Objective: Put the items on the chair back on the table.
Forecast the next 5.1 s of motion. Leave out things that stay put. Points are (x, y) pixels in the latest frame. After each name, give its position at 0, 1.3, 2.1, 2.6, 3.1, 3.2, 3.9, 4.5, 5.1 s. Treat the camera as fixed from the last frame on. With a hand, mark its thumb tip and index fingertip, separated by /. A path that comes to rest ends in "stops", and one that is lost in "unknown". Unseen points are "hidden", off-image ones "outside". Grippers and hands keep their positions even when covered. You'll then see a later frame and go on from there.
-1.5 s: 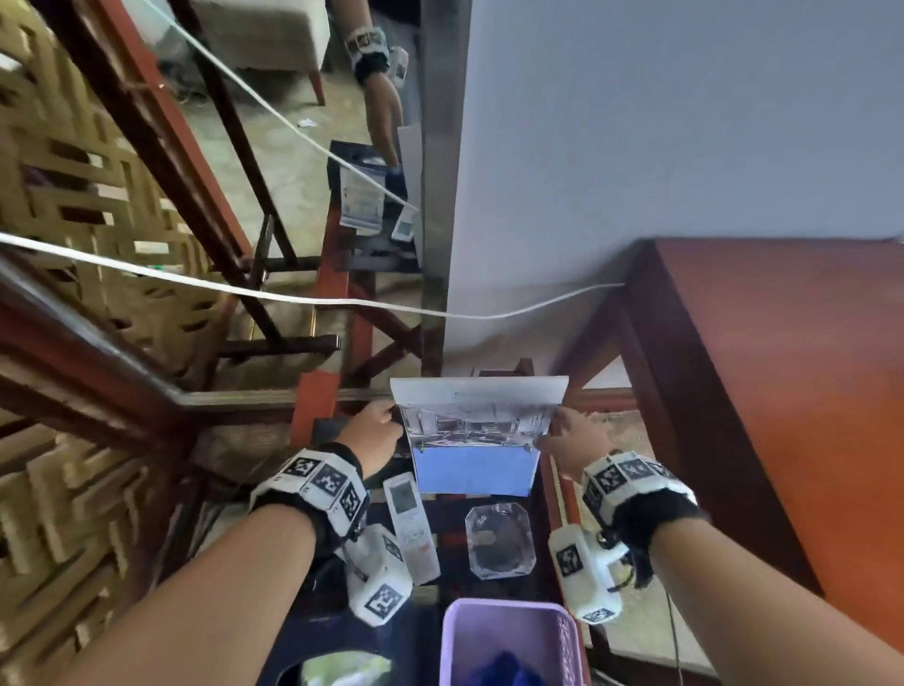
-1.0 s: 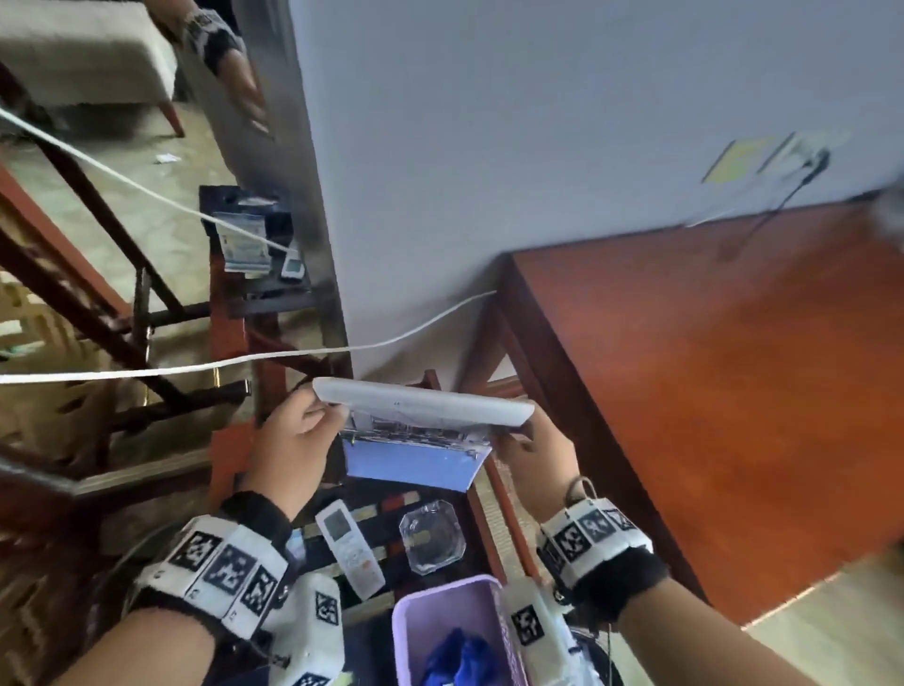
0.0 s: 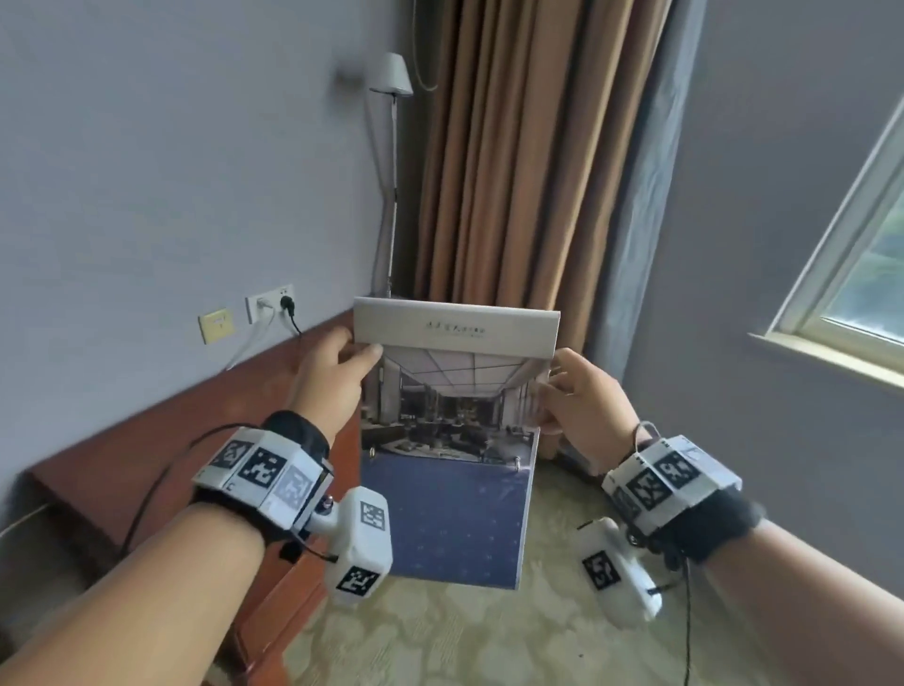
desk calendar with photo and blue page: (449, 438) (468, 322) (411, 284) (395, 269) (378, 261) (373, 258) (348, 265) (349, 272) (350, 274)
left hand: (377, 343)/(378, 337) (431, 269)/(424, 266) (379, 253)/(381, 247) (366, 242)/(368, 236) (352, 241)/(353, 238) (351, 237)/(349, 236) (327, 246)/(327, 244) (322, 253)/(322, 255) (324, 254)/(325, 257)
right hand: (534, 384)/(525, 375) (503, 275)/(501, 274) (428, 251)/(426, 251) (405, 243)/(402, 240) (384, 239)/(381, 233) (382, 239)/(376, 233) (359, 244)/(355, 243) (358, 248)/(357, 248) (358, 250)/(358, 251)

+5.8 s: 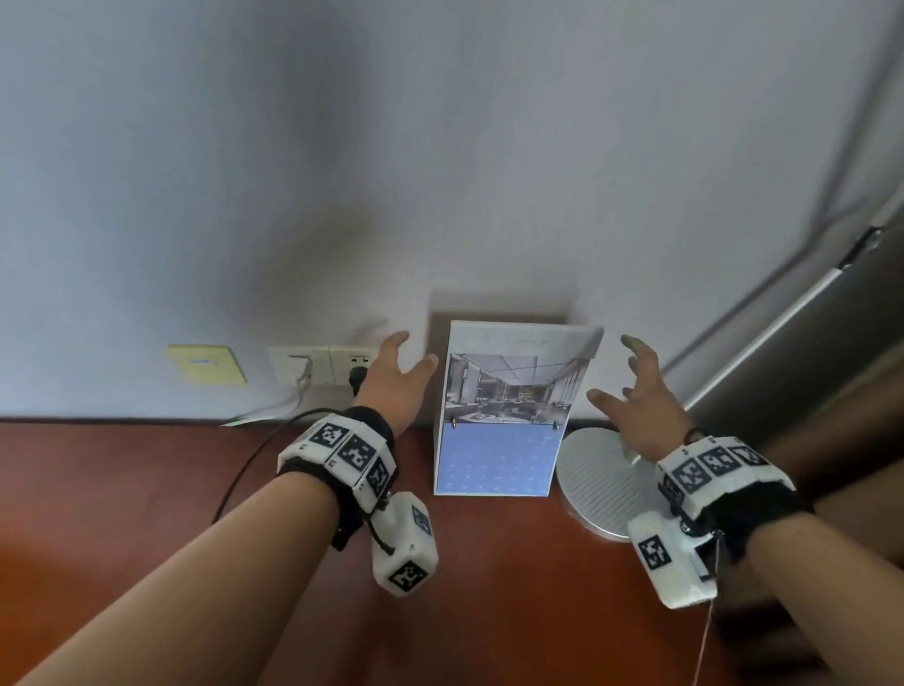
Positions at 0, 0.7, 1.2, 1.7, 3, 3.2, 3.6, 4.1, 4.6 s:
left hand: (433, 351)/(409, 327) (223, 593)/(248, 585) outside unknown
right hand: (589, 391)/(620, 336) (404, 589)/(388, 592) outside unknown

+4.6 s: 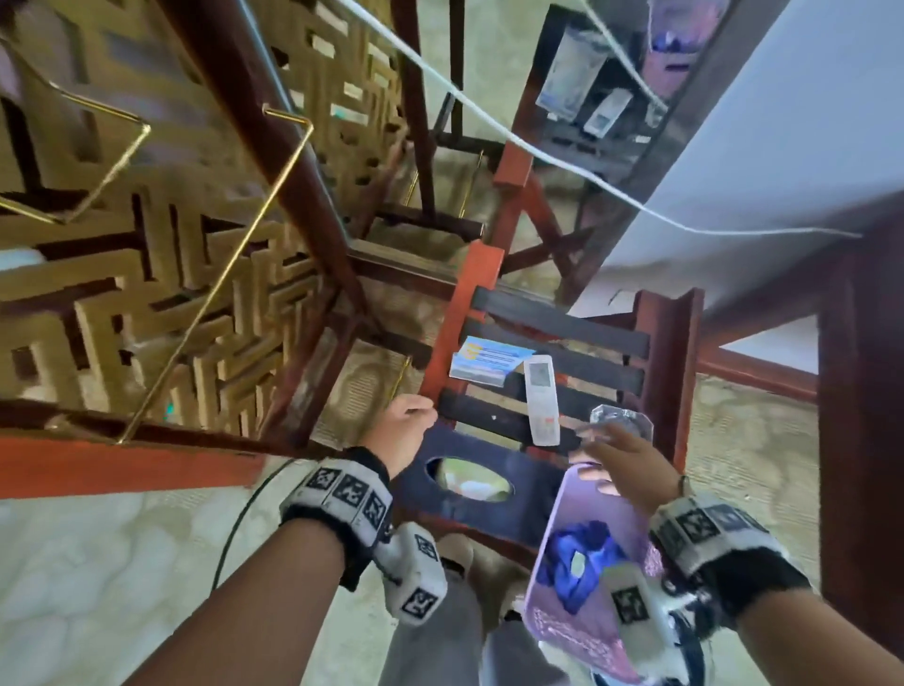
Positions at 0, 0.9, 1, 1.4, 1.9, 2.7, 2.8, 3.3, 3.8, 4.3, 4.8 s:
blue sign in acrylic stand: (489, 362) (491, 354) (495, 352) (522, 346) (524, 366) (508, 388) (518, 402) outside hidden hidden hidden
clear glass ashtray: (621, 423) (621, 423) (621, 423) (621, 423) (618, 438) (645, 429) (664, 433) (840, 595) outside hidden hidden
left hand: (434, 411)/(439, 402) (474, 345)/(475, 342) (477, 342)/(481, 339) (515, 319)/(523, 318) (520, 343)/(522, 342) (485, 362)/(501, 362) (498, 371)/(515, 372) (676, 622)/(747, 633) unknown
right hand: (579, 441)/(572, 437) (562, 427)/(557, 420) (580, 436)/(573, 430) (648, 426)/(649, 436) (632, 439)/(642, 450) (671, 435)/(671, 425) (682, 433)/(686, 429) (887, 643)/(854, 598) outside unknown

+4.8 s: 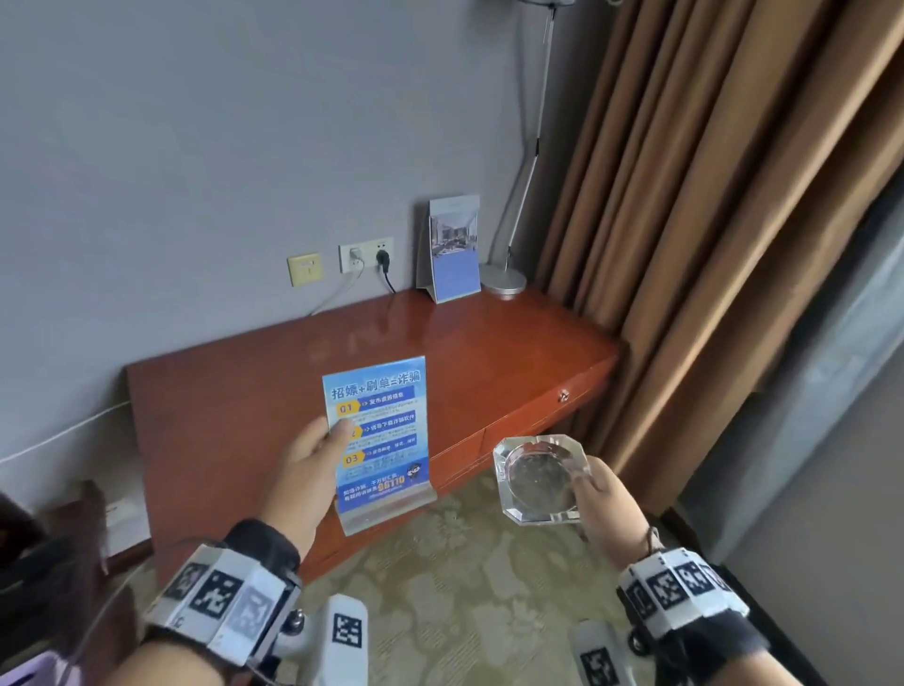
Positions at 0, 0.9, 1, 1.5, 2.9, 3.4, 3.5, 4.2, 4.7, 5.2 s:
blue sign in acrylic stand: (380, 443) (413, 300) (414, 292) (385, 279) (366, 282) (368, 279) (368, 279) (371, 282) stops
clear glass ashtray: (541, 478) (501, 327) (498, 316) (461, 300) (406, 303) (407, 306) (406, 306) (404, 295) stops
left hand: (350, 418)/(369, 418) (399, 288)/(409, 288) (401, 282)/(410, 282) (372, 276)/(381, 271) (354, 278)/(361, 273) (356, 276)/(363, 271) (356, 276)/(362, 270) (358, 277)/(364, 271) (359, 283)/(363, 278) (353, 284)/(351, 280)
right hand: (582, 476)/(570, 490) (517, 324)/(507, 327) (514, 317)/(504, 317) (472, 294)/(466, 299) (415, 295)/(415, 296) (417, 296)/(419, 298) (418, 297)/(418, 299) (385, 275)/(379, 274) (385, 278)/(380, 281) (433, 286)/(427, 284)

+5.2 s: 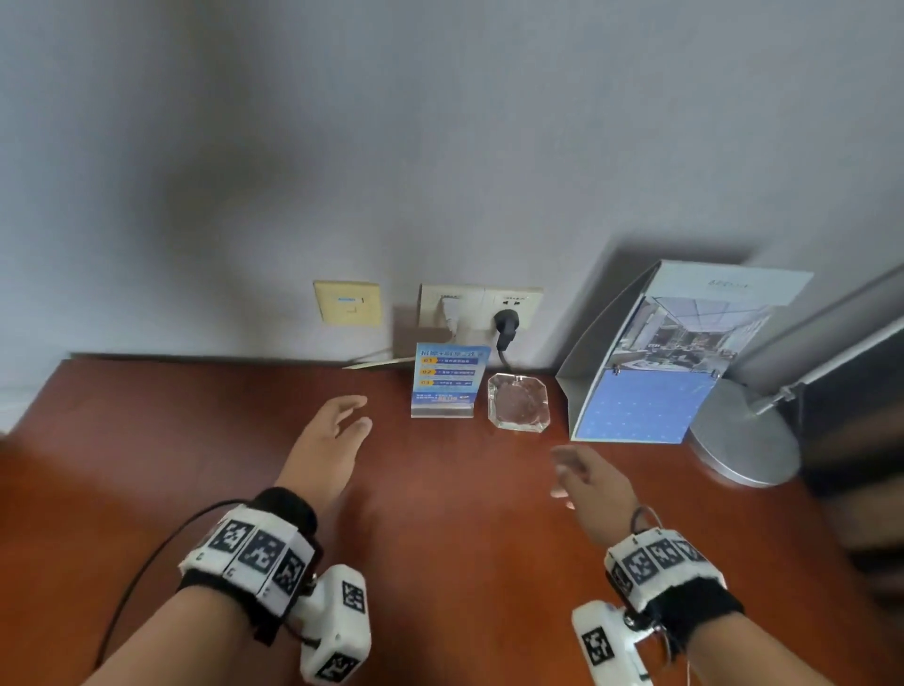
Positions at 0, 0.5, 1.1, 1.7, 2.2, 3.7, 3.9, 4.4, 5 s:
left hand: (366, 419)/(374, 401) (326, 577)/(358, 557) outside unknown
right hand: (558, 469)/(546, 455) (543, 603)/(522, 599) outside outside unknown

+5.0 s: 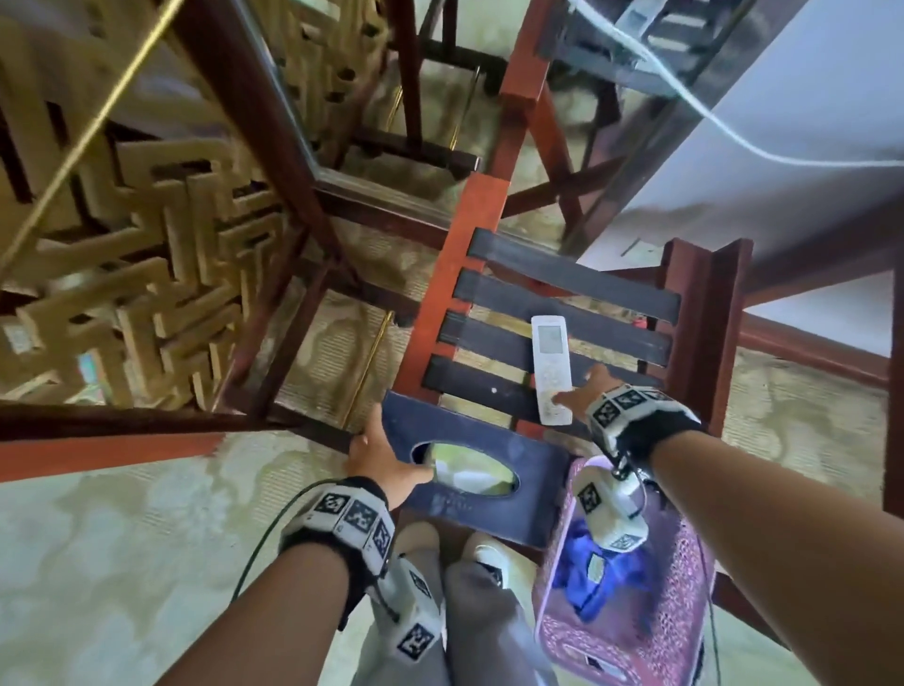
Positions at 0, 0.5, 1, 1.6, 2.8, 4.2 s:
dark blue tissue box: (473, 470) (466, 469) (468, 468) (431, 463) outside hidden
white remote control: (551, 369) (550, 361) (551, 363) (599, 338) hidden hidden
left hand: (433, 467)/(373, 401) (421, 447)/(376, 416) (424, 450)/(386, 414) (372, 458)/(310, 408) outside/(685, 529) unknown
right hand: (544, 398)/(584, 383) (528, 382)/(577, 346) (541, 393)/(573, 353) (569, 374)/(618, 341) unknown

